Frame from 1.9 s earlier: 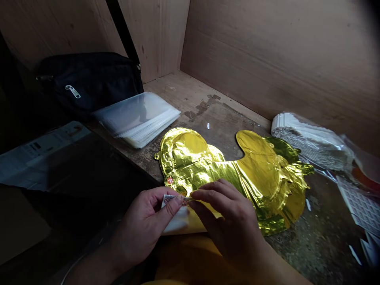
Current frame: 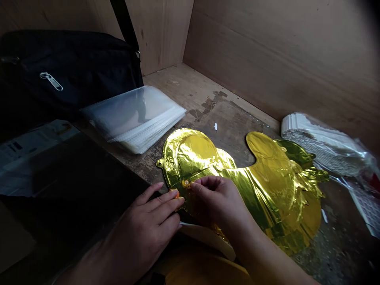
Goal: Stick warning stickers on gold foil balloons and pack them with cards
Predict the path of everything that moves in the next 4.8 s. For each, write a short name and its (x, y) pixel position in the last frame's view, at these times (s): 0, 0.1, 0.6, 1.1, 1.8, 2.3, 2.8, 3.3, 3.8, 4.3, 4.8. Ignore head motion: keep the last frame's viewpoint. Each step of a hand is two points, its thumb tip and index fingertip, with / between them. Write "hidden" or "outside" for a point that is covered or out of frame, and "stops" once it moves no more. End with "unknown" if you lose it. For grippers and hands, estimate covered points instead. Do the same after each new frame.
gold foil balloon: (217, 170) (217, 170) (217, 170) (217, 170) (223, 171) (218, 193) (222, 199) (223, 177) (286, 194) (284, 184) (284, 184)
nearly empty sticker sheet: (205, 237) (204, 237) (203, 237) (195, 232) (194, 242) (213, 240) (213, 239) (212, 238) (225, 241) (207, 247) (204, 255)
left hand: (176, 220)/(182, 223) (177, 220)/(182, 223) (178, 222)/(181, 224) (176, 217)/(180, 221) (177, 232)/(176, 237) (177, 220)/(175, 225) (185, 215)/(186, 217) (182, 211)/(182, 220) (187, 217)/(188, 225) (199, 231)/(194, 231) (198, 230)/(194, 245)
right hand: (190, 182)/(192, 191) (188, 183)/(191, 191) (186, 184)/(190, 193) (196, 184)/(201, 184) (182, 199)/(181, 185) (191, 180)/(209, 188) (204, 159)/(211, 178) (242, 177)/(240, 181) (318, 171)/(319, 163) (215, 236)/(216, 222) (200, 226)/(199, 228)

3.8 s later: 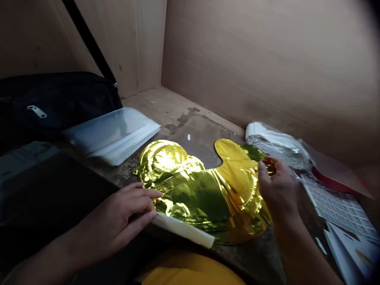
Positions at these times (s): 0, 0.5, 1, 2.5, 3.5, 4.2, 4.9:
gold foil balloon: (245, 188) (244, 180) stops
gold foil balloon: (187, 190) (187, 190) (187, 190) (187, 190) (187, 190) (187, 190) (187, 177)
nearly empty sticker sheet: (183, 230) (165, 235) (160, 240) (169, 242) (167, 238) (164, 236) (160, 242)
small warning sticker: hidden hidden (154, 219) (171, 196) (156, 190) (157, 190) hidden
left hand: (152, 214)/(154, 221) (158, 221)/(158, 225) (157, 221)/(157, 237) (148, 222)/(149, 234) (148, 218)/(155, 218) (151, 214)/(151, 221) (142, 224)/(140, 234)
right hand: (258, 166)/(261, 160) (173, 226)/(174, 214) (159, 217)/(157, 219) (174, 194)/(177, 196) (158, 187)/(162, 196) (172, 189)/(171, 180) (154, 203)/(156, 191)

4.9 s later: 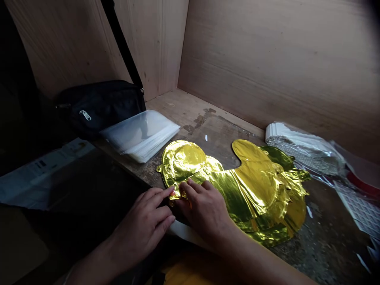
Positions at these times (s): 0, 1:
gold foil balloon: (211, 176) (211, 189)
nearly empty sticker sheet: (187, 234) (201, 238)
left hand: (170, 216)/(168, 225) (180, 213)/(178, 218)
right hand: (179, 198)/(179, 187) (211, 160)/(211, 175)

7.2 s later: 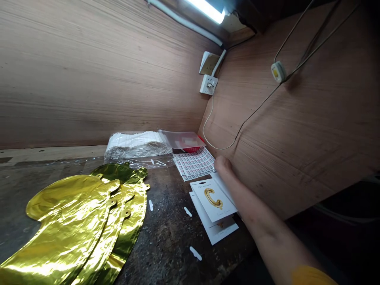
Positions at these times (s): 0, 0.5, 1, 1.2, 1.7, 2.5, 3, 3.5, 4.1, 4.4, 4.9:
full CE warning sticker sheet: (196, 162) (206, 155) outside hidden hidden hidden hidden hidden hidden hidden hidden
right hand: (212, 160)/(215, 159) (207, 149)/(206, 149) (188, 256)/(194, 229) outside unknown

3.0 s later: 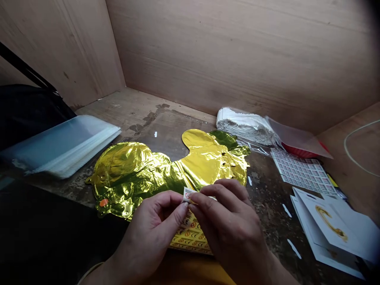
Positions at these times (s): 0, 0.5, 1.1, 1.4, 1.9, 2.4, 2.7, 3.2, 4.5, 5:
full CE warning sticker sheet: (191, 231) (191, 231) (195, 233) (194, 235) (193, 239) (194, 235) (195, 239) (195, 241) (199, 234) (197, 241)
left hand: (192, 202)/(198, 200) (188, 207)/(197, 200) (189, 207)/(199, 201) (190, 206)/(199, 204) (191, 209)/(201, 211) (191, 204)/(199, 204) (191, 209)/(202, 211) (193, 210)/(202, 213) (193, 207)/(200, 208) (193, 211)/(201, 211)
right hand: (197, 205)/(190, 201) (194, 201)/(190, 201) (197, 200)/(191, 203) (195, 204)/(190, 202) (194, 204)/(191, 209) (195, 205)/(191, 204) (193, 203)/(190, 207) (195, 202)/(194, 210) (199, 195)/(197, 201) (195, 207)/(189, 207)

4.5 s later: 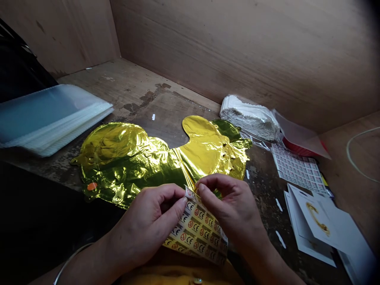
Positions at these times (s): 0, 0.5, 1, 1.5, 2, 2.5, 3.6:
full CE warning sticker sheet: (196, 228) (193, 235) (197, 228) (178, 239) (193, 236) (168, 250) (103, 231)
small warning sticker: hidden hidden hidden hidden hidden (168, 205) (98, 177)
left hand: (191, 199)/(198, 199) (190, 203)/(199, 203) (183, 203)/(190, 196) (185, 204)/(203, 204) (179, 209)/(201, 213) (157, 217)/(185, 209) (74, 218)/(87, 216)
right hand: (199, 187)/(196, 193) (193, 199)/(186, 198) (195, 184)/(193, 190) (183, 217)/(179, 207) (188, 202)/(184, 202) (176, 210)/(174, 228) (102, 176)/(103, 183)

